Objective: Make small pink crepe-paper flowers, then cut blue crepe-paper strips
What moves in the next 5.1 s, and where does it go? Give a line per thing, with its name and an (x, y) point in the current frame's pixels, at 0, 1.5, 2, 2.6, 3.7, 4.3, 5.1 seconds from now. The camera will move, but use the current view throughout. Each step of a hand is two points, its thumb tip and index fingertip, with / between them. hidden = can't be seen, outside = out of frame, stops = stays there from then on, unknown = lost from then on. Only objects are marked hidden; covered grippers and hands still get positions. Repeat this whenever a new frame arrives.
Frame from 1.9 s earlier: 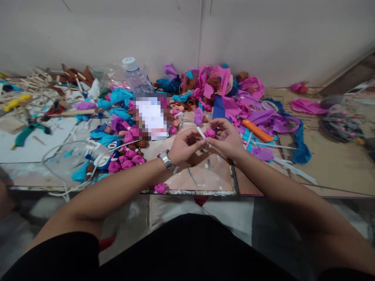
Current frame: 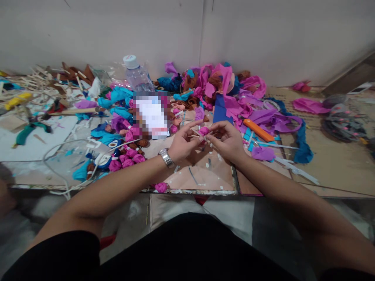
right hand: (206, 136)/(211, 129) (209, 136)/(208, 137) stops

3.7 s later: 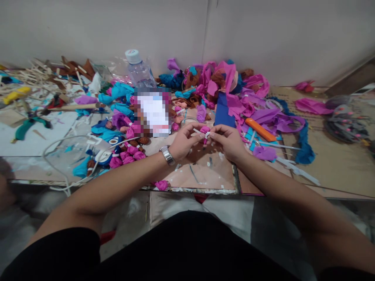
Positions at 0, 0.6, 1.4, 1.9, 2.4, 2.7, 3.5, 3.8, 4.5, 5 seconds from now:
right hand: (208, 134)/(210, 135) (207, 135)/(209, 136) (212, 134)/(209, 136) (210, 136)/(210, 129) (215, 137)/(207, 137) (208, 136)/(209, 136) (210, 136)/(207, 134) (210, 136)/(208, 134) (211, 136)/(209, 136) (206, 142)/(207, 136)

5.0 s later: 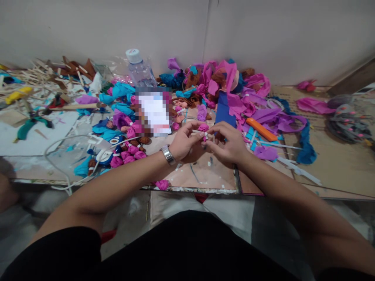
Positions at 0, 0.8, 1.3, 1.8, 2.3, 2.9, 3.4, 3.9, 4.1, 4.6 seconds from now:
right hand: (207, 142)/(207, 135) (208, 141)/(207, 138) (207, 140)/(214, 134) (207, 139)/(209, 139) (208, 140)/(210, 139) (210, 136)/(209, 133) (211, 134)/(210, 136) (205, 142)/(209, 137) stops

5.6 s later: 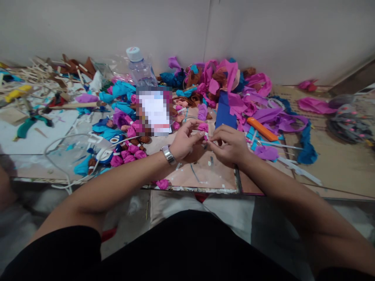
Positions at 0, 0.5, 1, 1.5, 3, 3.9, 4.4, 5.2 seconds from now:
small pink crepe-paper flower: (203, 128) (203, 129) (206, 131) (205, 129) (208, 132) (211, 130) (212, 127) (213, 130)
right hand: (209, 142)/(210, 144) (209, 142)/(212, 143) (206, 136)/(207, 132) (206, 136)/(210, 136) (209, 139)/(208, 128) (208, 135)/(208, 132) (211, 132)/(210, 129) (211, 135)/(215, 134)

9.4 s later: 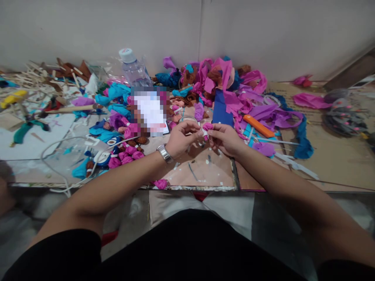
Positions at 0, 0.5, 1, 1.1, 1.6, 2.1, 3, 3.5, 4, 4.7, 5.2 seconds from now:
left hand: (205, 133)/(198, 128) (206, 132)/(200, 129) (205, 131)/(199, 130) (205, 132)/(199, 130) (205, 131)/(199, 128) (207, 136)/(201, 130) (205, 133)/(202, 130) (206, 137)/(202, 135) (204, 135)/(203, 135) (203, 135)/(199, 136) (203, 136)/(199, 133)

